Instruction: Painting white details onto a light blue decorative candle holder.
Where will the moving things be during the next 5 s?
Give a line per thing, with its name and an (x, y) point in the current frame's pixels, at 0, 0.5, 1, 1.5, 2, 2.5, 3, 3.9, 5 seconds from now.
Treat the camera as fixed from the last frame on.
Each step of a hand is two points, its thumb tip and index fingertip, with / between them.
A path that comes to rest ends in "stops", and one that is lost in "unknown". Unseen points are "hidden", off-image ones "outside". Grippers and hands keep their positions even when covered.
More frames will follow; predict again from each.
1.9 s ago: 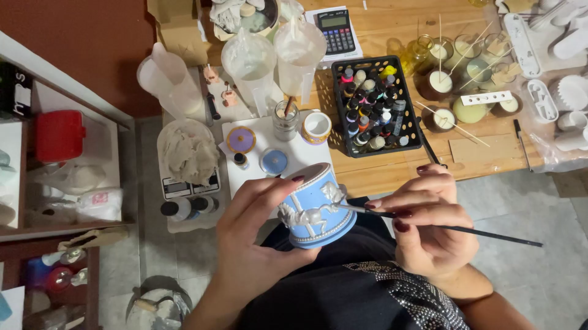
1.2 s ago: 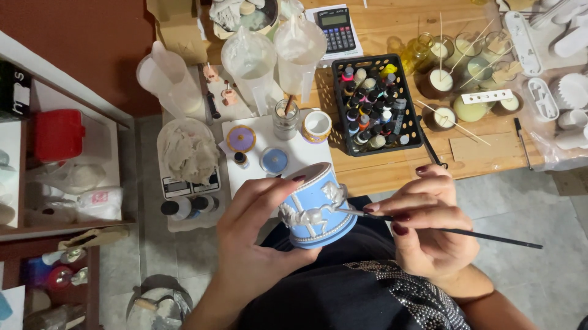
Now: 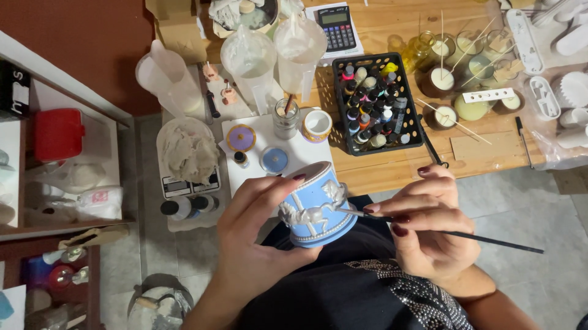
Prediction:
light blue carousel candle holder: (317, 206) (318, 206) (317, 205) (316, 206) (317, 206) (318, 207) (321, 218) stops
thin black paintbrush: (438, 230) (442, 230) (440, 229) (439, 231) (441, 230) (449, 228) (452, 255) (447, 254) (460, 254)
left hand: (317, 235)/(297, 180) (315, 237)/(296, 180) (316, 236)/(296, 179) (314, 239)/(297, 180) (314, 239)/(296, 182) (312, 242)/(296, 180) (302, 255)/(303, 185) stops
right hand: (394, 222)/(412, 218) (398, 223)/(413, 219) (399, 221)/(413, 215) (397, 223)/(411, 218) (396, 224)/(411, 217) (407, 220)/(420, 214) (400, 247)/(426, 242) (396, 246)/(420, 244) (409, 245)/(435, 243)

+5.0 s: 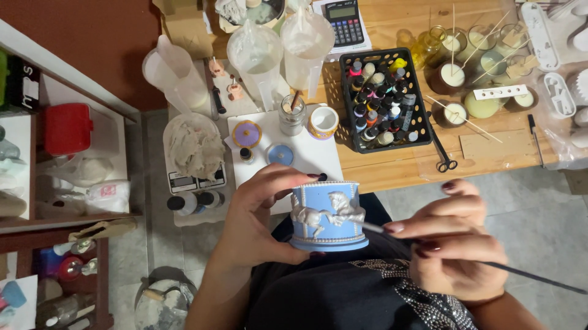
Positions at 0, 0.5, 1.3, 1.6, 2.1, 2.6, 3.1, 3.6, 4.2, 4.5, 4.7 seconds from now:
light blue carousel candle holder: (328, 217) (328, 216) (327, 214) (329, 217) (328, 205) stops
thin black paintbrush: (470, 257) (454, 258) (467, 252) (473, 245) (470, 244) (472, 247) (469, 246) (475, 241) stops
left hand: (307, 251)/(310, 182) (309, 251)/(310, 182) (309, 253)/(310, 181) (311, 256)/(312, 185) (328, 242)/(306, 214) (330, 243)/(307, 211) (329, 245)/(304, 209) (328, 245)/(302, 210) (329, 241)/(305, 215) stops
right hand: (417, 245)/(444, 244) (401, 242)/(422, 244) (414, 235)/(437, 235) (427, 229)/(449, 230) (420, 233)/(442, 226) (421, 235)/(439, 232) (419, 234)/(439, 231) (430, 230)/(445, 226) (425, 230)/(444, 227) (427, 229)/(445, 222) (424, 232)/(444, 227)

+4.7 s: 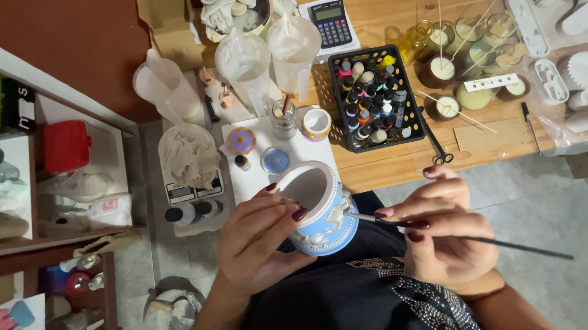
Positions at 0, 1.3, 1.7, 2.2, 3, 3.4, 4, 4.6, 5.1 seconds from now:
light blue carousel candle holder: (318, 208) (330, 198) (328, 191) (312, 148) (322, 205) (312, 206) (271, 209) (286, 211) (311, 203)
thin black paintbrush: (458, 235) (375, 151) (349, 136) (373, 146) (377, 166) (413, 152) (353, 177) (334, 186) (358, 168)
left hand: (322, 244)/(295, 218) (314, 261)/(311, 170) (294, 186)/(307, 177) (281, 179)/(306, 151) (321, 238)/(318, 173) (314, 236)/(299, 185) (268, 231)/(244, 196) (289, 235)/(262, 198) (320, 228)/(287, 184)
right hand: (411, 229)/(430, 222) (361, 231)/(360, 135) (359, 182)/(318, 114) (323, 202)/(359, 127) (353, 225)/(354, 164) (425, 160)/(415, 125) (345, 183)/(342, 180) (329, 188)/(327, 186) (353, 174)/(353, 170)

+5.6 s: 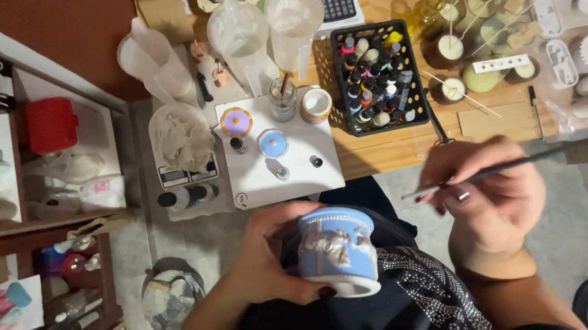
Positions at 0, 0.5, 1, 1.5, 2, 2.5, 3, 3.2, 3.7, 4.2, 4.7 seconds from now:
light blue carousel candle holder: (337, 251) (336, 259) (340, 262) (339, 263) (340, 262) (342, 261) (343, 259) (342, 259) (343, 258) (243, 202) (233, 207)
thin black paintbrush: (482, 172) (489, 243) (477, 241) (474, 243) (474, 245) (475, 244) (473, 245) (472, 245) (471, 249) (464, 142) (298, 182)
left hand: (318, 295)/(328, 213) (322, 308)/(326, 218) (329, 309)/(331, 219) (327, 311)/(332, 221) (330, 307)/(334, 223) (331, 308)/(336, 222) (331, 307)/(335, 219) (331, 307)/(337, 221) (335, 303)/(338, 222) (240, 236)/(198, 183) (233, 232)/(202, 191)
right hand: (463, 185)/(468, 172) (406, 251)/(422, 232) (398, 254)/(407, 237) (394, 252)/(401, 237) (393, 252)/(399, 236) (394, 254)/(402, 235) (389, 251)/(398, 233) (389, 250)/(399, 232) (389, 254)/(397, 234) (424, 140)/(417, 133) (292, 190)/(288, 183)

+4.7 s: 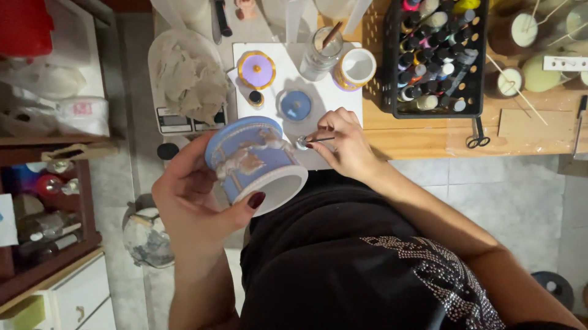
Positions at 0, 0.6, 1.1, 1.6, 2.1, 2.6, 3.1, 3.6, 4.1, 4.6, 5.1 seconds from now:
light blue carousel candle holder: (255, 165) (268, 167) (278, 175) (271, 175) (261, 172) (263, 173) (263, 173) (270, 172) (354, 185) (467, 205) (484, 215)
thin black paintbrush: (321, 140) (322, 141) (405, 99) (374, 127) (338, 171) (331, 171) (327, 169) (384, 134) (514, 140) outside outside
left hand: (254, 197)/(218, 137) (269, 200)/(235, 140) (281, 211)/(243, 139) (270, 210)/(232, 141) (262, 197)/(229, 144) (264, 200)/(232, 147) (263, 202)/(233, 147) (270, 209)/(240, 148) (358, 227)/(341, 148) (454, 242)/(454, 174) (468, 251)/(457, 206)
right hand: (312, 148)/(309, 140) (315, 150)/(313, 141) (392, 112)/(392, 110) (359, 137)/(356, 130) (323, 163)/(324, 159) (318, 164)/(320, 159) (317, 162)/(316, 156) (366, 139)/(367, 134) (496, 149)/(500, 135) (572, 251)/outside (529, 264)/(581, 285)

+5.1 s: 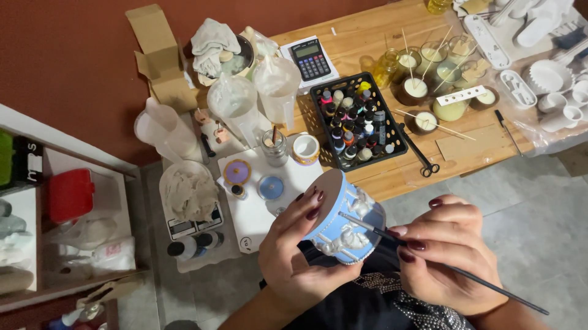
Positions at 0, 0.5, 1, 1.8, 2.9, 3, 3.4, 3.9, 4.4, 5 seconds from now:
light blue carousel candle holder: (345, 217) (347, 218) (346, 219) (346, 218) (339, 213) (340, 213) (360, 226) (355, 225) (347, 220) (346, 219)
thin black paintbrush: (441, 263) (443, 266) (442, 270) (422, 278) (402, 280) (399, 282) (431, 151) (435, 191) (432, 269) (415, 275)
left hand: (363, 248)/(310, 213) (363, 246)/(314, 213) (363, 247)/(313, 216) (360, 250)/(314, 216) (359, 247)/(314, 210) (357, 245)/(312, 210) (371, 268)/(310, 222) (369, 259)/(330, 202) (361, 252)/(326, 205) (363, 241)/(324, 207)
right hand: (403, 245)/(417, 243) (402, 245)/(414, 244) (400, 247)/(420, 247) (386, 259)/(412, 261) (374, 274)/(394, 270) (376, 278)/(397, 274) (436, 173)/(433, 144) (451, 229)/(453, 193) (426, 263)/(427, 252) (398, 265)/(400, 256)

